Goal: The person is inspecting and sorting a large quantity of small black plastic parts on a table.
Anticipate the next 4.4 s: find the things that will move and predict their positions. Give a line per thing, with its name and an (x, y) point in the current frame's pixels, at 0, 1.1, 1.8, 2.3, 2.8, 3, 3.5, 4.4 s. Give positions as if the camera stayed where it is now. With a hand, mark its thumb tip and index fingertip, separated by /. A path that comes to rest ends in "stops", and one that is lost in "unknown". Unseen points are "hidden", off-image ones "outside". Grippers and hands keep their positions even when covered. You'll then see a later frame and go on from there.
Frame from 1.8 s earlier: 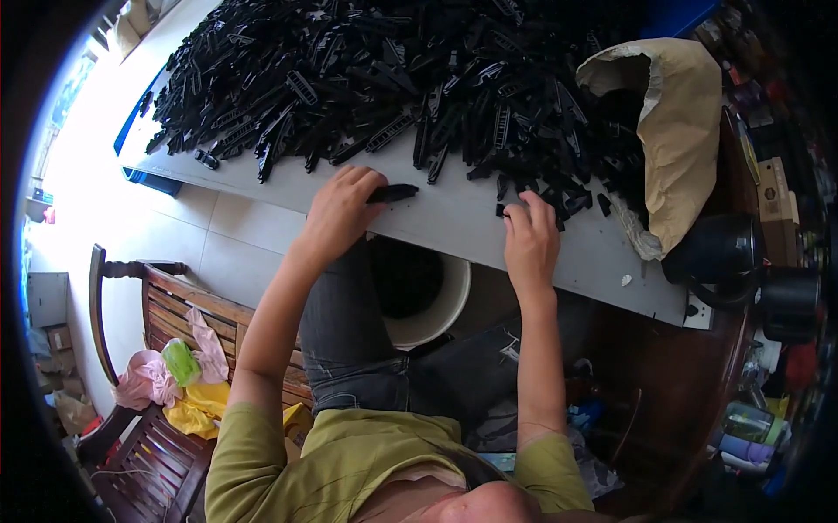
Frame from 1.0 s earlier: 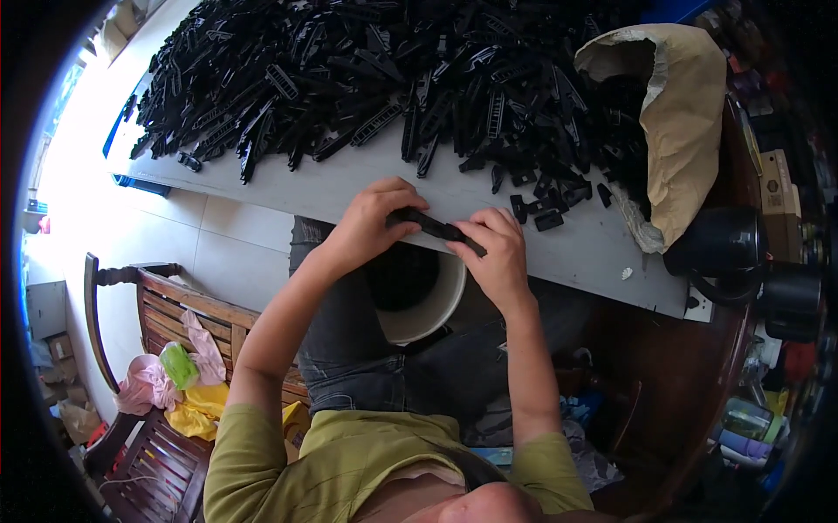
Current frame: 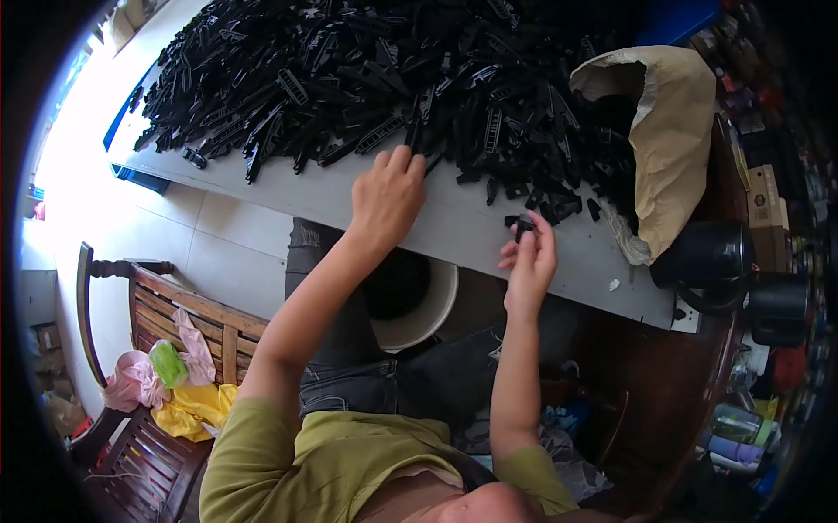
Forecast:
long black plastic part: (431, 163) (426, 241) hidden hidden hidden hidden hidden hidden
short black plastic part: (522, 228) (467, 252) hidden hidden hidden hidden hidden hidden
long black plastic part: hidden hidden hidden (466, 212) (442, 237) (437, 235) hidden hidden
short black plastic part: hidden (522, 224) (502, 242) (492, 236) (487, 247) (471, 250) hidden hidden
long black plastic part: hidden hidden hidden (479, 169) (479, 169) (479, 169) (488, 162) (471, 198)
short black plastic part: hidden (550, 235) (550, 235) (550, 235) (550, 235) (550, 235) (547, 234) (567, 243)
left hand: (414, 184)/(414, 170) (414, 247)/(423, 229) (496, 196)/(493, 186) (441, 223)/(448, 213) (430, 247)/(440, 227) (430, 245)/(441, 228) (480, 188)/(480, 168) (460, 214)/(471, 189)
right hand: (518, 229)/(522, 214) (459, 258)/(461, 235) (496, 240)/(503, 220) (484, 234)/(496, 224) (474, 254)/(477, 232) (456, 253)/(462, 232) (539, 240)/(557, 237) (556, 243)/(568, 243)

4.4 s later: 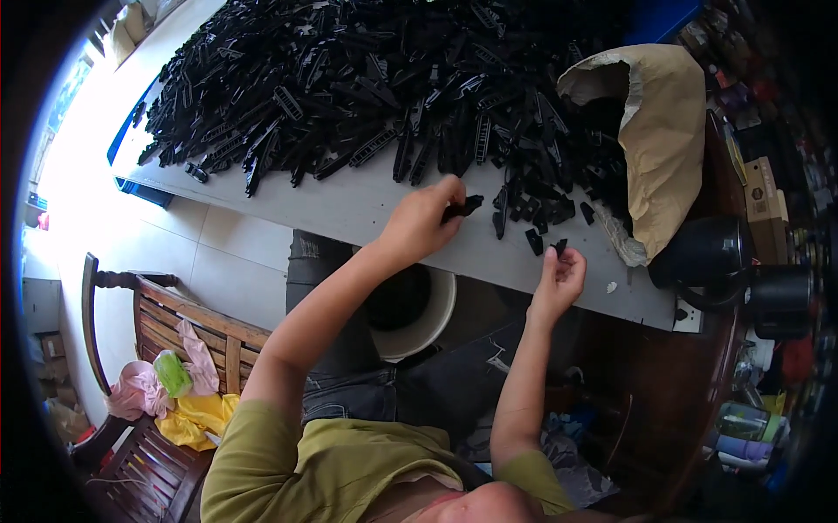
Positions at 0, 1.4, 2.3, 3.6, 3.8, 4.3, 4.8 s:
long black plastic part: (462, 207) hidden (426, 253) hidden hidden hidden hidden
short black plastic part: hidden hidden (519, 216) (522, 229) (521, 226) (474, 236) (478, 234)
long black plastic part: hidden hidden hidden (401, 149) (422, 203) (444, 230) (443, 233)
left hand: (451, 223)/(461, 198) (486, 229)/(503, 222) (416, 261)/(427, 243) (407, 186)/(407, 165) (401, 205)/(403, 185) (426, 240)/(434, 223) (426, 238)/(435, 228)
right hand: (549, 248)/(561, 247) (560, 251)/(558, 236) (493, 231)/(506, 219) (514, 231)/(518, 212) (508, 229)/(511, 211) (465, 235)/(470, 218) (470, 239)/(467, 221)

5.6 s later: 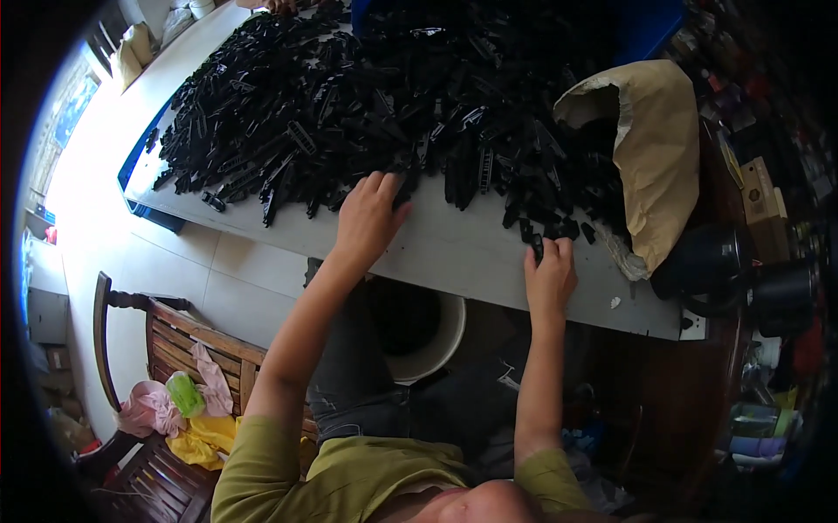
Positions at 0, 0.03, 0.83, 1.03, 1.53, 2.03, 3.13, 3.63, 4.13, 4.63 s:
long black plastic part: (405, 188) (404, 187) (442, 242) (452, 256) (438, 263) hidden hidden hidden hidden hidden
short black plastic part: (537, 246) (536, 245) (514, 266) (483, 252) (474, 273) hidden hidden hidden hidden hidden
short black plastic part: hidden hidden (525, 229) (525, 229) (525, 229) (522, 235) (463, 268) hidden hidden hidden
long black plastic part: hidden hidden hidden hidden hidden hidden (415, 213) (415, 213) (436, 255) (428, 269)
short black plastic part: hidden hidden hidden hidden hidden hidden (550, 237) (549, 241) (506, 261) (464, 275)
left hand: (409, 209)/(400, 192) (408, 203)/(398, 188) (429, 237)/(436, 219) (435, 268)/(442, 252) (427, 270)/(431, 255) (388, 231)/(386, 211) (428, 268)/(432, 252) (406, 260)/(413, 239) (421, 265)/(430, 248) (422, 275)/(430, 259)
right hand: (530, 249)/(543, 242) (530, 250)/(543, 243) (505, 260)/(519, 254) (479, 260)/(489, 247) (461, 280)/(464, 261) (516, 237)/(526, 224) (453, 274)/(454, 252) (541, 242)/(551, 233) (502, 266)/(511, 252) (456, 284)/(458, 266)

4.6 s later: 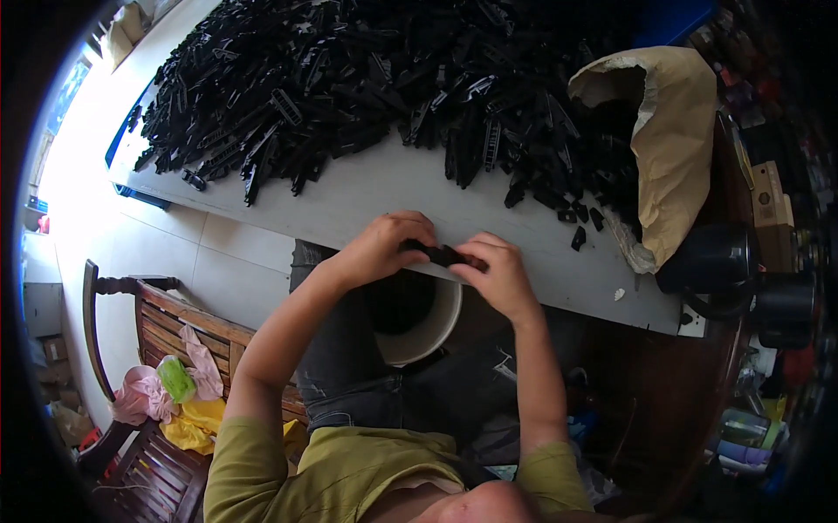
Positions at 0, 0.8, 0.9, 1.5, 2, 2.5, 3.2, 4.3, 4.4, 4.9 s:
long black plastic part: (426, 251) (425, 248) (407, 262) hidden hidden hidden hidden hidden hidden hidden
short black plastic part: (465, 260) (448, 258) (431, 272) hidden hidden hidden hidden hidden hidden hidden
long black plastic part: hidden hidden hidden (372, 151) (430, 240) (422, 241) hidden hidden hidden hidden
short black plastic part: (579, 238) (579, 238) (573, 239) (541, 248) (471, 256) (455, 253) hidden hidden hidden hidden
short black plastic part: hidden hidden hidden hidden (379, 163) (379, 163) (434, 195) (450, 237) (454, 238) hidden
long black plastic part: hidden hidden hidden hidden hidden hidden hidden (411, 235) (412, 236) (407, 263)
left hand: (419, 258)/(428, 241) (415, 258)/(423, 241) (403, 269)/(409, 252) (355, 162)/(357, 144) (419, 248)/(426, 231) (418, 252)/(422, 236) (312, 166)/(305, 148) (401, 249)/(405, 228) (399, 248)/(401, 230) (404, 275)/(408, 262)
right hand: (455, 268)/(459, 249) (474, 248)/(484, 233) (535, 238)/(551, 224) (531, 247)/(544, 236) (463, 257)/(470, 236) (446, 258)/(449, 237) (429, 206)/(430, 187) (445, 240)/(447, 217) (450, 244)/(448, 219) (425, 253)/(421, 231)

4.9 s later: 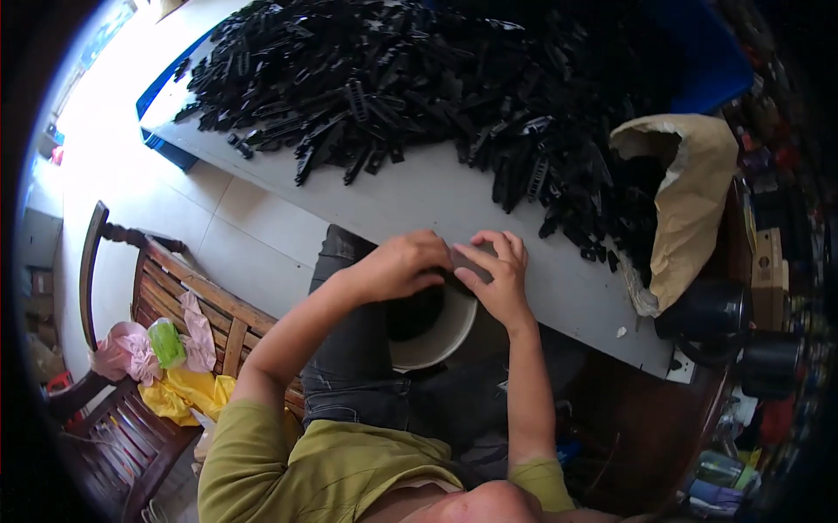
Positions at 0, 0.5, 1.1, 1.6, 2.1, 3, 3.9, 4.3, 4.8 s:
long black plastic part: hidden (364, 165) (384, 196) (433, 242) (432, 248) hidden hidden hidden hidden
short black plastic part: hidden hidden (437, 181) (466, 240) (458, 261) hidden hidden hidden hidden
short black plastic part: hidden hidden (473, 213) (473, 213) (473, 213) (494, 245) hidden hidden hidden
short black plastic part: hidden hidden hidden hidden hidden hidden (593, 255) (583, 258) (546, 267)
left hand: (438, 284)/(444, 273) (363, 179)/(356, 159) (381, 218)/(381, 205) (423, 250)/(429, 233) (424, 255)/(434, 241) (445, 216)/(454, 198) (443, 240)/(453, 226) (490, 190)/(517, 184) (486, 207)/(501, 201)
right hand: (459, 267)/(460, 246) (397, 183)/(382, 161) (426, 203)/(428, 188) (461, 244)/(467, 223) (452, 267)/(457, 245) (494, 250)/(508, 243) (466, 288)/(474, 272) (578, 263)/(590, 248) (532, 270)/(543, 258)

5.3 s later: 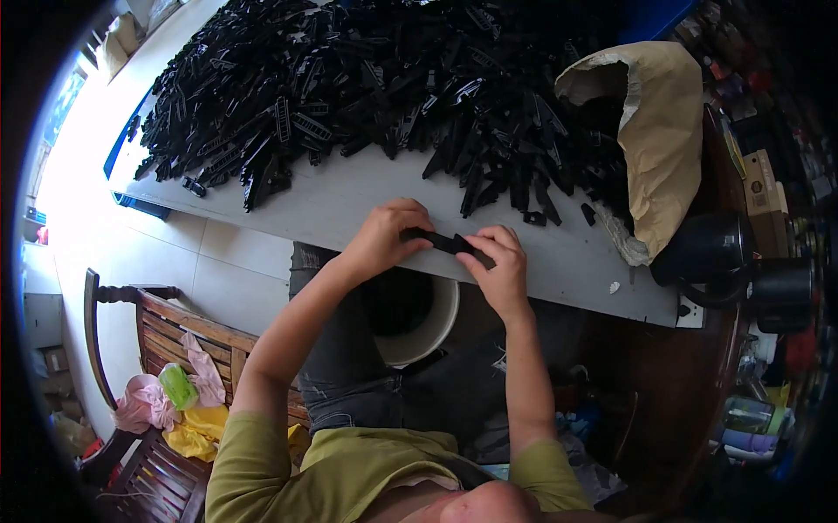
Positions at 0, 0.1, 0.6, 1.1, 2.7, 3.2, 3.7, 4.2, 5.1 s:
short black plastic part: (474, 251) (479, 254) (457, 247) hidden hidden hidden hidden hidden hidden
long black plastic part: hidden hidden hidden hidden (434, 177) (430, 227) (419, 238) (434, 246) hidden
short black plastic part: (588, 214) (588, 214) (588, 214) (588, 214) (590, 216) (534, 235) (456, 244) (473, 264) hidden
left hand: (424, 245)/(430, 228) (424, 246)/(430, 229) (417, 242)/(424, 225) (424, 203)/(427, 181) (415, 204)/(435, 190) (423, 227)/(424, 210) (423, 248)/(428, 232) (424, 251)/(431, 235) (435, 217)/(441, 203)
right hand: (464, 255)/(470, 236) (467, 260)/(472, 240) (442, 248)/(449, 230) (524, 224)/(530, 205) (586, 222)/(594, 207) (525, 239)/(536, 227) (445, 244)/(460, 234) (456, 268)/(468, 254) (485, 192)/(493, 183)

